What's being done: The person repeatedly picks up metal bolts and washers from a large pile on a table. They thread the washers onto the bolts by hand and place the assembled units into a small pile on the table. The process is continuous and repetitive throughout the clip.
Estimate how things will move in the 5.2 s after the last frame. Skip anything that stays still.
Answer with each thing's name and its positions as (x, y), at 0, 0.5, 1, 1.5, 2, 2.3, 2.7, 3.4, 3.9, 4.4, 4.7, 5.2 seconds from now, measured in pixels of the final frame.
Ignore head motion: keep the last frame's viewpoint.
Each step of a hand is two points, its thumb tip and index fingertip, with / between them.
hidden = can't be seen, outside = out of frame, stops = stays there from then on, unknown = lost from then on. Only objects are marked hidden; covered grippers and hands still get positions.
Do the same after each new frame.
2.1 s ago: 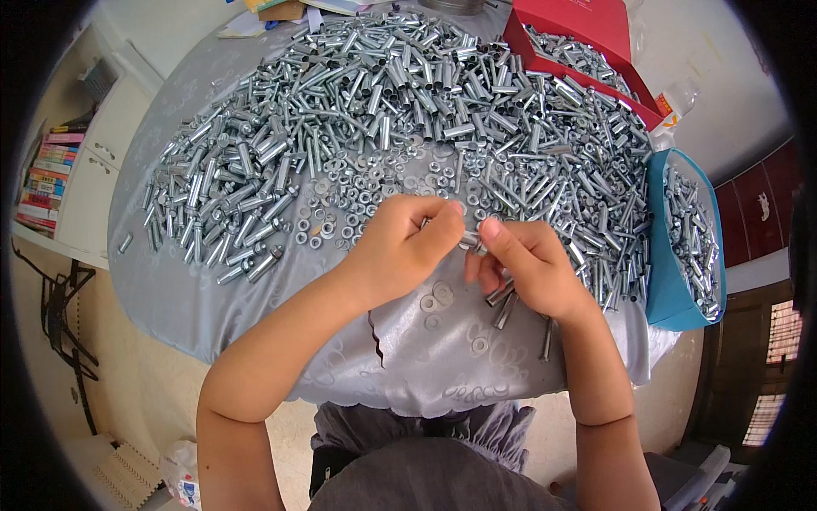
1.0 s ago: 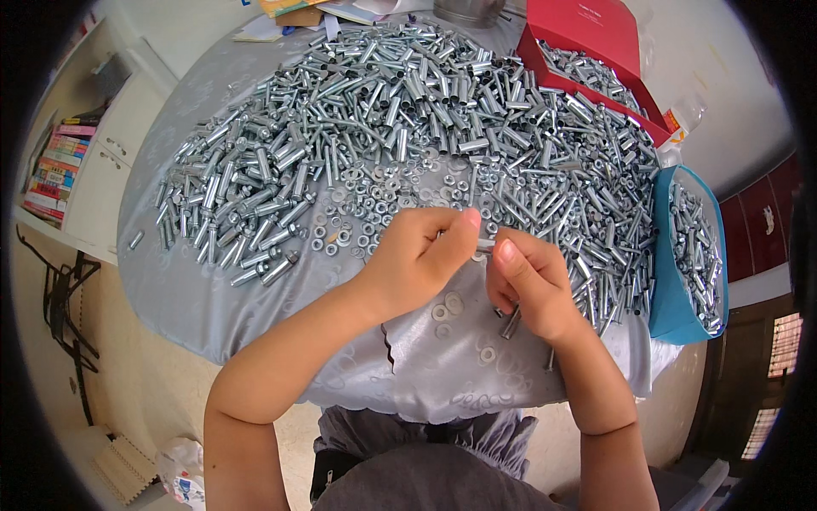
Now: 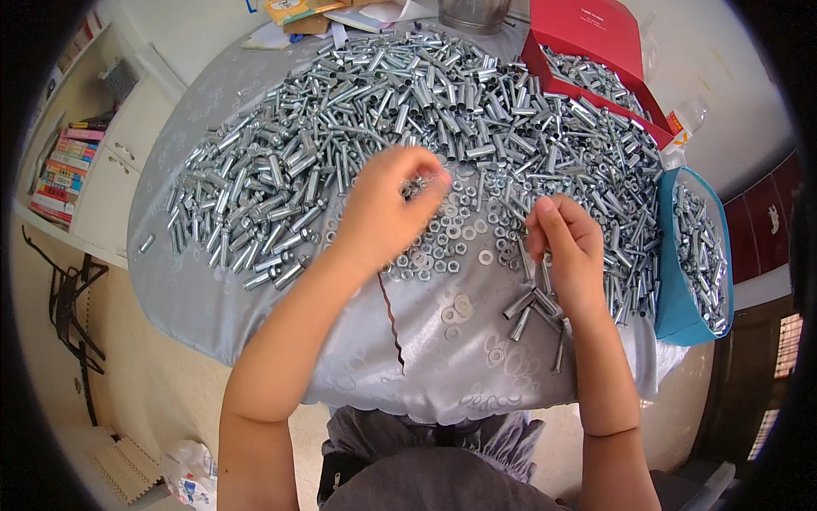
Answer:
threaded steel bolt: hidden hidden (518, 217) (518, 220) (516, 228) (518, 226) (496, 220) (481, 216) hidden hidden hidden hidden
steel anchor sleeve: hidden hidden hidden hidden hidden hidden (440, 161) (463, 181) (486, 210) (501, 249) (492, 243) (480, 205)
left hand: (442, 182)/(435, 168) (468, 228)/(482, 198) (462, 227)/(464, 210) (462, 225)/(456, 210) (415, 177)/(411, 154) (425, 182)/(424, 154) (442, 178)/(442, 167) (461, 190)/(445, 160) (488, 225)/(481, 186) (500, 256)/(505, 237) (494, 251)/(483, 236) (465, 199)/(449, 228)
right hand: (541, 204)/(530, 226) (546, 201)/(547, 199) (531, 234)/(537, 210) (529, 238)/(535, 219) (529, 237)/(536, 228) (529, 236)/(535, 227) (514, 234)/(519, 229) (498, 234)/(493, 239) (494, 240)/(486, 236) (517, 230)/(492, 220) (516, 227)/(503, 235) (514, 235)/(518, 223)

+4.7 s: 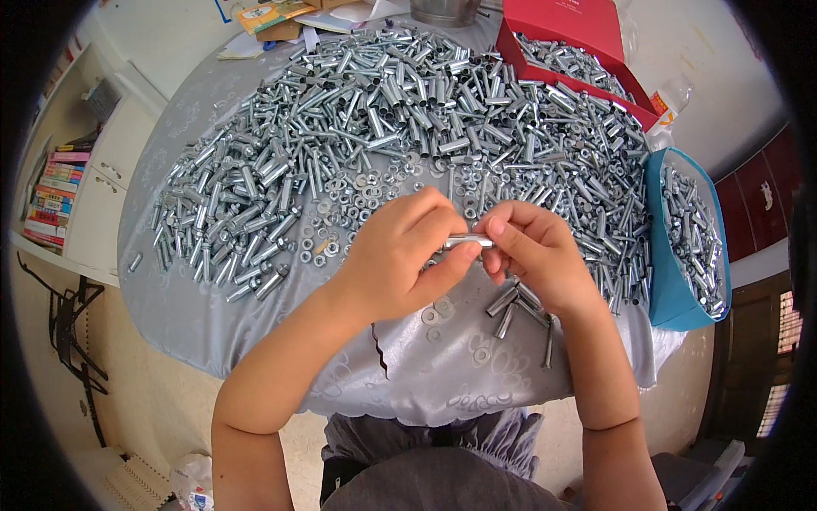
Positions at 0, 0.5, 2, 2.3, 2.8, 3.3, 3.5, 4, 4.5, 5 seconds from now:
steel anchor sleeve: (467, 240) (452, 202) (461, 215) (466, 217) (448, 198) (451, 203) (457, 211) (461, 220) (464, 224) (455, 208)
left hand: (469, 248)/(457, 233) (434, 197)/(422, 227) (443, 191)/(424, 240) (448, 192)/(429, 242) (424, 172)/(410, 224) (433, 178)/(415, 227) (440, 185)/(419, 233) (446, 189)/(418, 238) (454, 197)/(433, 244) (438, 182)/(415, 230)
right hand: (491, 221)/(479, 231) (491, 230)/(495, 217) (492, 226)/(492, 220) (485, 243)/(489, 227) (508, 244)/(510, 232) (504, 225)/(509, 214) (498, 227)/(496, 221) (497, 221)/(493, 217) (480, 242)/(488, 225) (505, 268)/(508, 249)

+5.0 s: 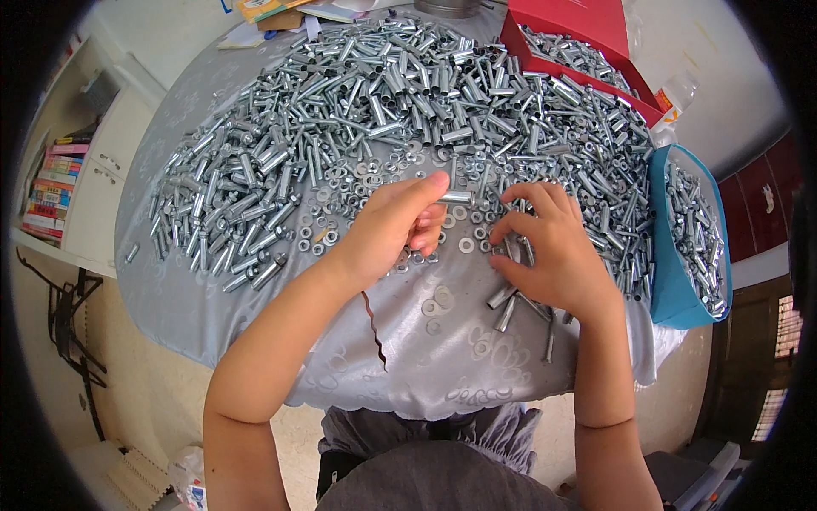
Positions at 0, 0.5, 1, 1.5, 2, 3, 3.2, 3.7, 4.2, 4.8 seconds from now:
steel anchor sleeve: (457, 197) (457, 196) (463, 201) (472, 205) (470, 215) (473, 215) (480, 230) stops
steel hex nut: hidden hidden (497, 204) (507, 203) (505, 218) (499, 220) (502, 237) hidden hidden hidden
left hand: (440, 170)/(416, 219) (441, 169)/(419, 219) (443, 171)/(422, 224) (448, 174)/(437, 231) (447, 179)/(433, 240) (454, 191)/(438, 237) (467, 206)/(441, 248) stops
right hand: (507, 260)/(510, 240) (508, 235)/(509, 215) (496, 222)/(498, 196) (506, 220)/(508, 195) (495, 232)/(512, 209) (487, 238)/(498, 273) (500, 218)/(509, 249) (500, 226)/(517, 245) (498, 224)/(519, 244) (501, 219)/(519, 238)

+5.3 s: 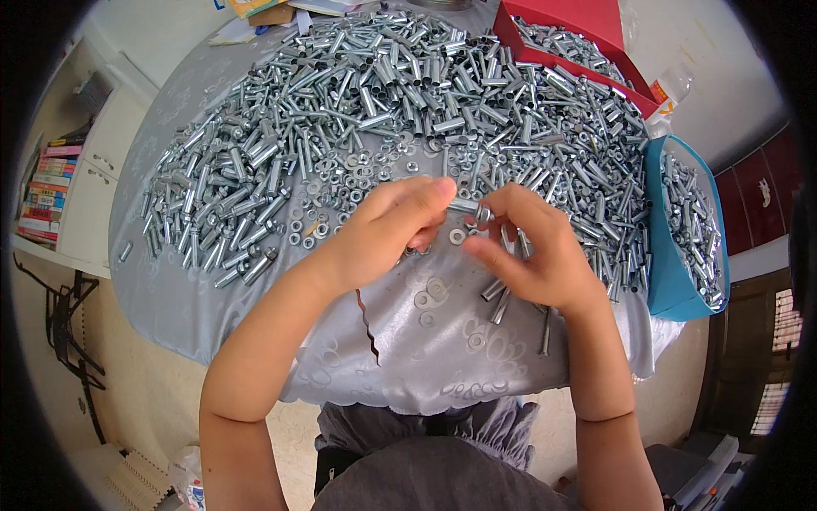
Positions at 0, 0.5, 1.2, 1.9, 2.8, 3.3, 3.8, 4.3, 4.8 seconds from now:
steel anchor sleeve: (465, 206) (473, 219) (464, 215) (196, 106) hidden hidden hidden hidden hidden
threaded steel bolt: hidden hidden hidden hidden hidden hidden (486, 196) (463, 201) hidden
steel anchor sleeve: hidden hidden hidden hidden hidden hidden (411, 154) (438, 181) (465, 223)
left hand: (446, 180)/(429, 230) (457, 200)/(439, 239) (468, 232)/(444, 222) (178, 114)/(208, 109) (387, 159)/(387, 125) (385, 162)/(394, 146) (420, 178)/(415, 146) (449, 198)/(441, 161) (462, 232)/(469, 208)
right hand: (476, 243)/(486, 218) (480, 242)/(507, 256) (492, 207)/(495, 242) (522, 175)/(520, 209) (525, 166)/(524, 189) (520, 181)/(527, 180) (502, 210)/(508, 199) (476, 217)/(473, 209) (479, 203)/(472, 192)

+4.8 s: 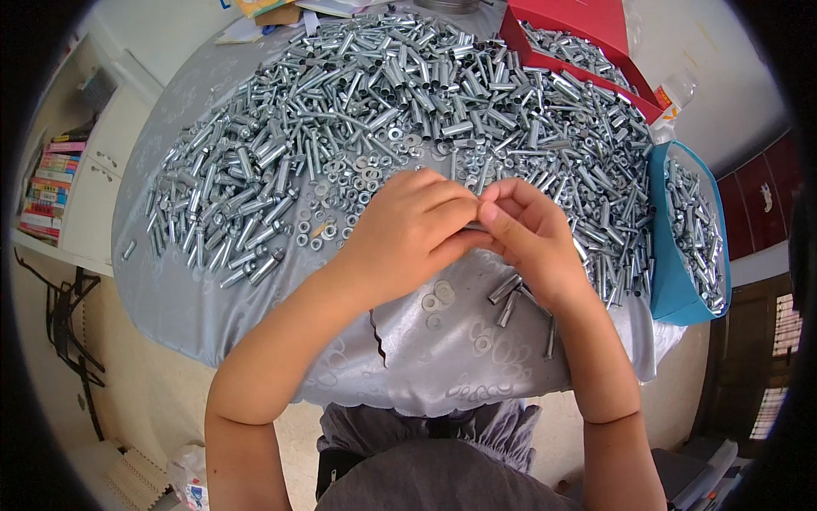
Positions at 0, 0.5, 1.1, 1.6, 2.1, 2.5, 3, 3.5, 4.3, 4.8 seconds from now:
steel anchor sleeve: (474, 226) (479, 235) (442, 187) (457, 209) (461, 216) (456, 205) (468, 214) (467, 215) (384, 139) (343, 112)
flat steel washer: hidden hidden (467, 243) (485, 215) (479, 219) (484, 214) (485, 215) (486, 215) (397, 127) hidden
left hand: (470, 236)/(478, 212) (467, 222)/(444, 225) (426, 166)/(405, 203) (442, 177)/(421, 225) (450, 184)/(423, 232) (441, 173)/(429, 223) (456, 179)/(441, 236) (457, 170)/(444, 231) (376, 118)/(363, 179) (333, 97)/(326, 154)
right hand: (487, 207)/(480, 196) (488, 210)/(487, 212) (477, 245)/(476, 228) (491, 215)/(493, 204) (495, 217)/(489, 204) (493, 222)/(491, 206) (490, 228)/(495, 209) (491, 236)/(489, 200) (484, 233)/(479, 204) (463, 223)/(450, 179)

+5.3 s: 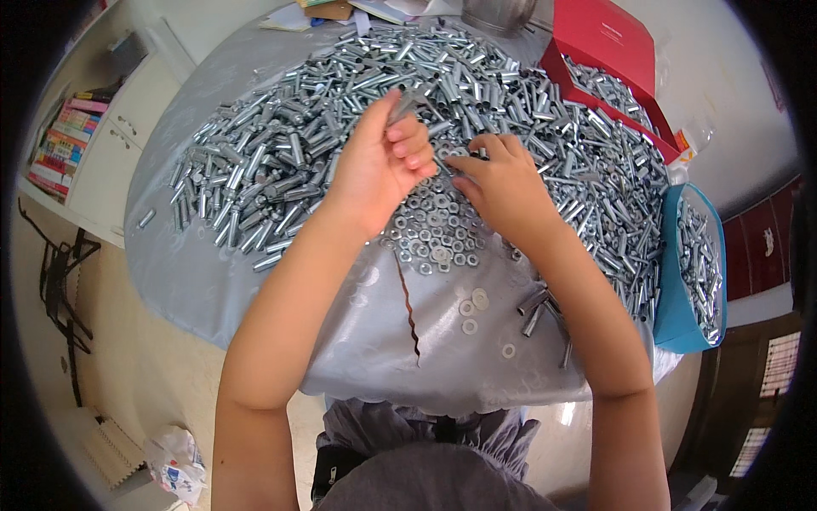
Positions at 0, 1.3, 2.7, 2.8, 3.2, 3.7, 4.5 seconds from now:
steel anchor sleeve: (402, 109) (421, 115) (513, 229) (512, 231) (512, 234) (516, 244) (496, 215)
left hand: (395, 93)/(387, 141) (414, 102)/(403, 147) (507, 200)/(488, 250) (507, 202)/(488, 252) (507, 202)/(486, 253) (518, 212)/(491, 254) (499, 190)/(461, 228)
right hand: (464, 182)/(455, 164) (493, 181)/(496, 178) (535, 237)/(530, 237) (538, 238)/(531, 238) (541, 236)/(536, 240) (529, 254)/(529, 247) (527, 263)/(520, 250)

